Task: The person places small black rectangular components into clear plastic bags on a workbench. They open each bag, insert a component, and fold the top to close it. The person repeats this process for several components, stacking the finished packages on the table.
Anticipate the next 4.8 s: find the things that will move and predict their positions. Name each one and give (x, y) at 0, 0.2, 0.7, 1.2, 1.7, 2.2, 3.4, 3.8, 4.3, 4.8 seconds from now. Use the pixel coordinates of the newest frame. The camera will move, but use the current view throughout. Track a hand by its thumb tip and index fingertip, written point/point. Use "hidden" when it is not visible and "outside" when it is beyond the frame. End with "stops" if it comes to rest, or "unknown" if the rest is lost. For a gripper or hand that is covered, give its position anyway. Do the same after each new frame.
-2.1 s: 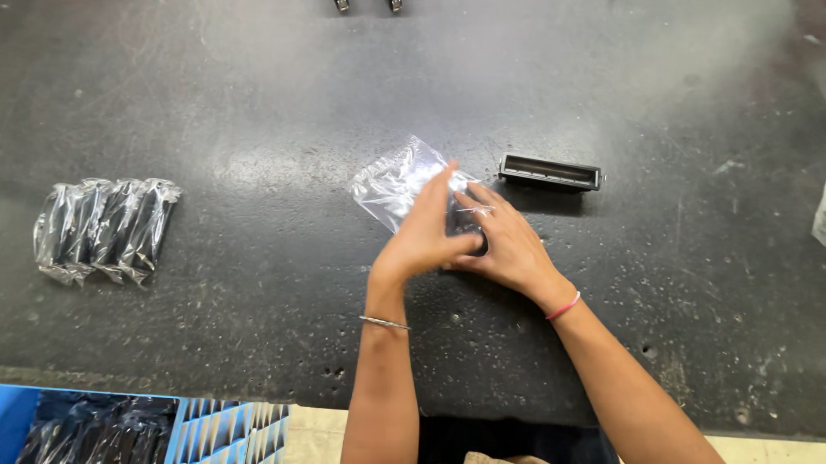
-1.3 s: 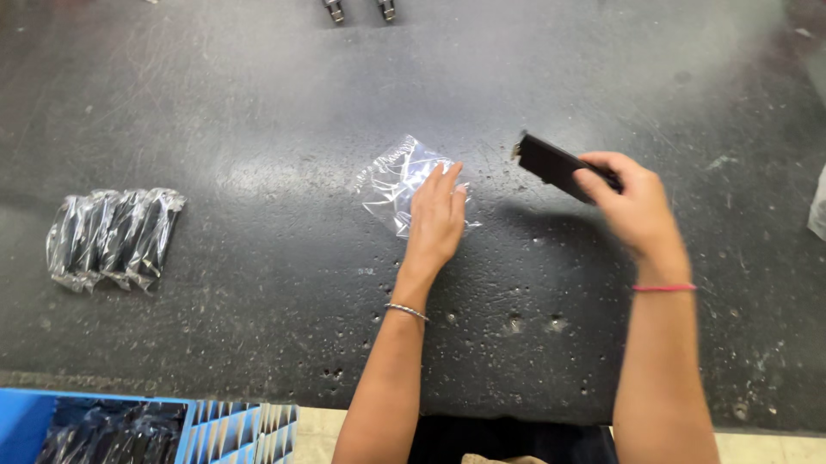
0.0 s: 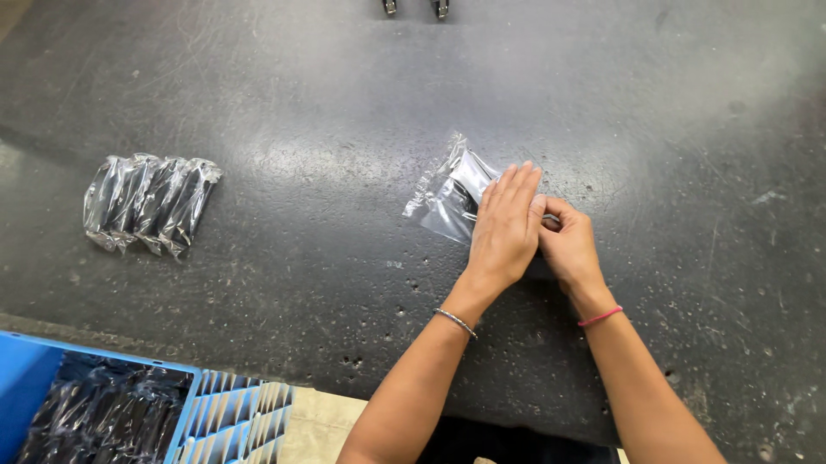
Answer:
black rectangular component: (497, 206) (487, 207) (468, 197) (461, 194) (481, 227) (502, 271) (504, 247) (526, 222) (510, 235) (514, 245)
clear plastic bag: (454, 193) (455, 195) (456, 192) (478, 195) (493, 218) (507, 264) (499, 238) (520, 206) (503, 226) (514, 238)
left hand: (537, 199)/(533, 169) (545, 205)/(539, 175) (545, 204)/(541, 172) (438, 179)/(447, 167) (474, 198)/(468, 181) (505, 255)/(481, 247) (495, 193)/(490, 195) (462, 171)/(438, 144) (498, 201)/(488, 201) (523, 210)/(517, 190)
right hand: (525, 214)/(522, 202) (524, 221)/(517, 217) (520, 267)/(506, 241) (467, 242)/(476, 227) (513, 245)/(507, 231) (548, 238)/(540, 219) (534, 215)/(531, 194) (548, 205)/(544, 192) (532, 221)/(526, 204) (534, 221)/(526, 205)

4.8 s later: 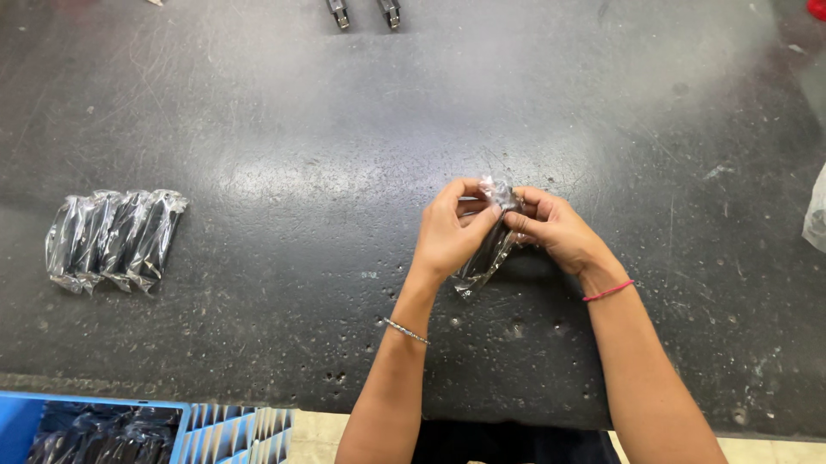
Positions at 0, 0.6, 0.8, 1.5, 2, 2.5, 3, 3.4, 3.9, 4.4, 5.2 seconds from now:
black rectangular component: (489, 242) (487, 244) (485, 240) (485, 213) (491, 214) (498, 211) (503, 213) (506, 216) (503, 216) (507, 216) (511, 212)
clear plastic bag: (489, 235) (490, 233) (488, 227) (499, 202) (504, 204) (510, 203) (514, 205) (517, 206) (510, 210) (512, 209) (517, 209)
left hand: (495, 206)/(487, 187) (498, 201)/(487, 183) (493, 193)/(487, 182) (500, 198)/(486, 182) (504, 205)/(496, 188) (513, 208)/(500, 177) (500, 208)/(521, 180) (502, 207)/(518, 184) (494, 213)/(517, 185) (503, 210)/(513, 180) (504, 209)/(519, 184)
right hand: (506, 217)/(498, 202) (505, 224)/(494, 200) (505, 213)/(503, 181) (549, 179)/(537, 177) (525, 201)/(516, 180) (530, 193)/(518, 186) (521, 189)/(520, 185) (525, 190)/(521, 193) (530, 193)/(525, 199) (525, 193)/(516, 189) (524, 189)/(518, 192)

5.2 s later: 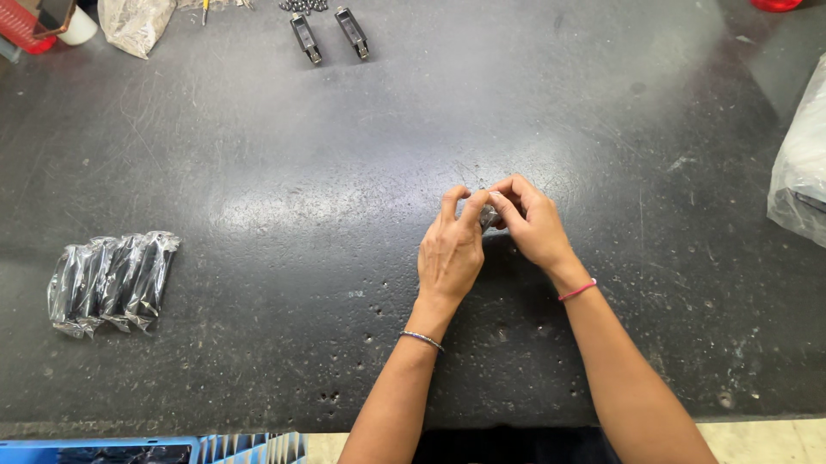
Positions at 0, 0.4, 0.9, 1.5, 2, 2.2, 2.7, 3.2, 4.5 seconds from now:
left hand: (475, 217)/(484, 192) (471, 212)/(478, 190) (478, 219)/(484, 197) (473, 226)/(493, 202) (475, 219)/(483, 197) (479, 220)/(484, 201) (481, 220)/(482, 194) (477, 223)/(493, 211) (478, 218)/(475, 194)
right hand: (493, 196)/(490, 199) (509, 217)/(486, 194) (500, 206)/(488, 199) (497, 201)/(493, 197) (507, 195)/(494, 203) (499, 204)/(489, 202) (501, 207)/(490, 199) (498, 203)/(495, 199) (492, 207)/(486, 208)

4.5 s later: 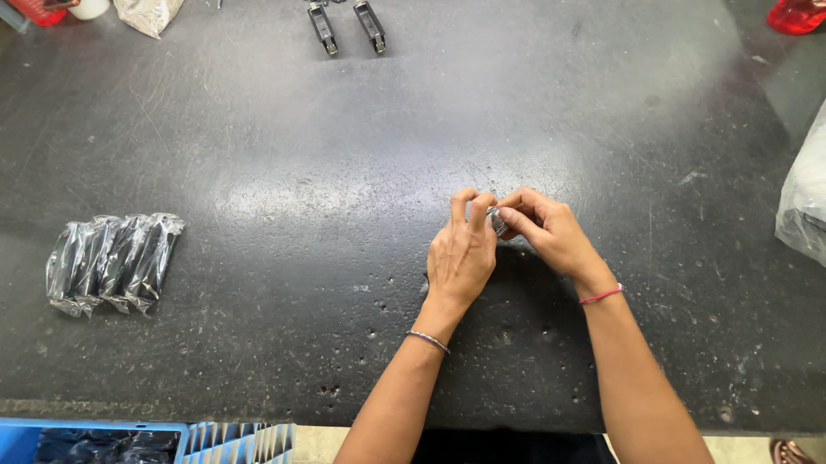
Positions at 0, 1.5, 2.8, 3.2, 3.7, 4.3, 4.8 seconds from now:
black rectangular component: (492, 223) (476, 221) (201, 242) (169, 243) (156, 272) hidden hidden
clear plastic bag: (496, 220) (481, 216) (202, 239) (169, 239) (156, 272) hidden hidden
left hand: (489, 221)/(488, 196) (481, 215)/(463, 189) (223, 225)/(192, 201) (185, 219)/(156, 196) (339, 182)/(304, 150) (447, 181)/(433, 162) (450, 185)/(443, 170)
right hand: (504, 211)/(498, 212) (493, 218)/(488, 209) (489, 178)/(483, 177) (500, 182)/(494, 182) (498, 204)/(490, 201) (570, 255)/(567, 245) outside

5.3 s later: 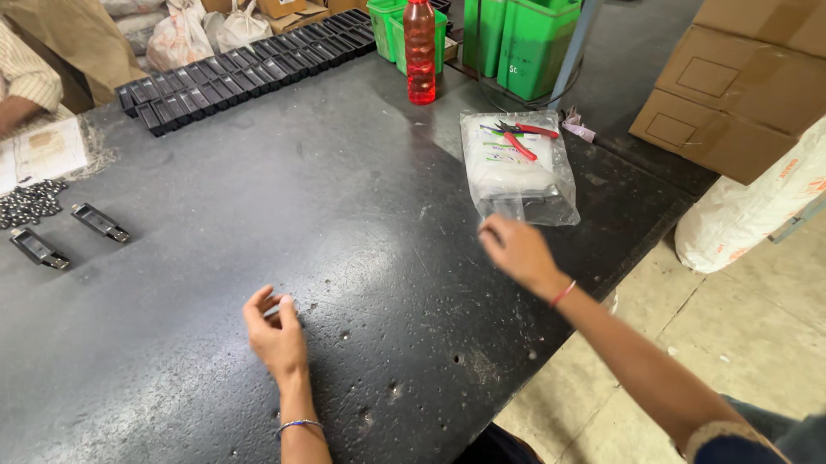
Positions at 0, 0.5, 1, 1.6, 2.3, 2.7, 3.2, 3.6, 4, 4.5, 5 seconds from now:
clear plastic bag: (503, 214) (353, 380) (346, 369) (331, 353) (328, 362) (338, 365) (354, 375) (367, 352) (356, 357) (360, 354) (361, 338)
left hand: (288, 297)/(270, 287) (317, 307)/(307, 291) (298, 314)/(294, 310) (278, 314)/(277, 315) (266, 321)/(265, 324) (273, 313)/(282, 328) (291, 311)/(295, 309) (299, 295)/(301, 297) (306, 294)/(306, 296) (294, 296)/(299, 299) (304, 288)/(313, 299)
right hand: (486, 236)/(486, 231) (306, 293)/(311, 292) (317, 311)/(311, 293) (311, 301)/(310, 301) (307, 314)/(309, 309) (309, 292)/(308, 301) (319, 310)/(318, 308) (326, 289)/(330, 295) (327, 293)/(328, 292) (324, 290)/(325, 292) (321, 278)/(341, 292)

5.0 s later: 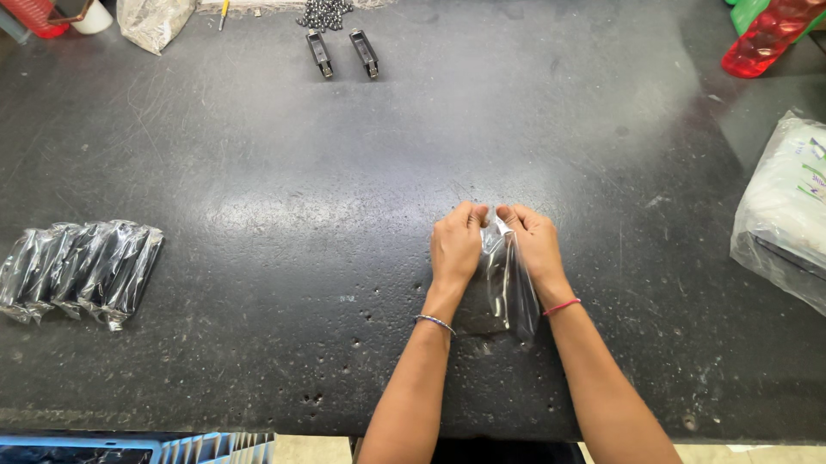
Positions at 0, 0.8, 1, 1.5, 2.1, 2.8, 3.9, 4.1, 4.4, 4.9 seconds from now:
clear plastic bag: (498, 278) (505, 282) (524, 274) (495, 253) (546, 186) (454, 236) (313, 191) (311, 180) (310, 174) (310, 172)
black rectangular component: (364, 53) (364, 53) (364, 53) (364, 53) (364, 53) (364, 53) (364, 53) (350, 33) (353, 32) (326, 32)
black rectangular component: (319, 53) (319, 53) (319, 53) (319, 53) (319, 53) (319, 53) (319, 53) (319, 53) (319, 53) (304, 39)
left hand: (482, 206)/(480, 219) (478, 201)/(485, 217) (476, 196)/(490, 208) (462, 203)/(469, 177) (537, 248)/(533, 240) (421, 203)/(416, 205) (346, 193)/(339, 167) (342, 186)/(337, 160) (341, 178)/(342, 159) (340, 175)/(342, 159)
right hand: (499, 206)/(505, 228) (545, 188)/(527, 212) (550, 191)/(534, 215) (535, 204)/(519, 198) (537, 193)/(554, 161) (442, 269)/(448, 211) (354, 110)/(355, 114) (357, 58)/(356, 45) (360, 35)/(350, 24) (328, 67)/(327, 54)

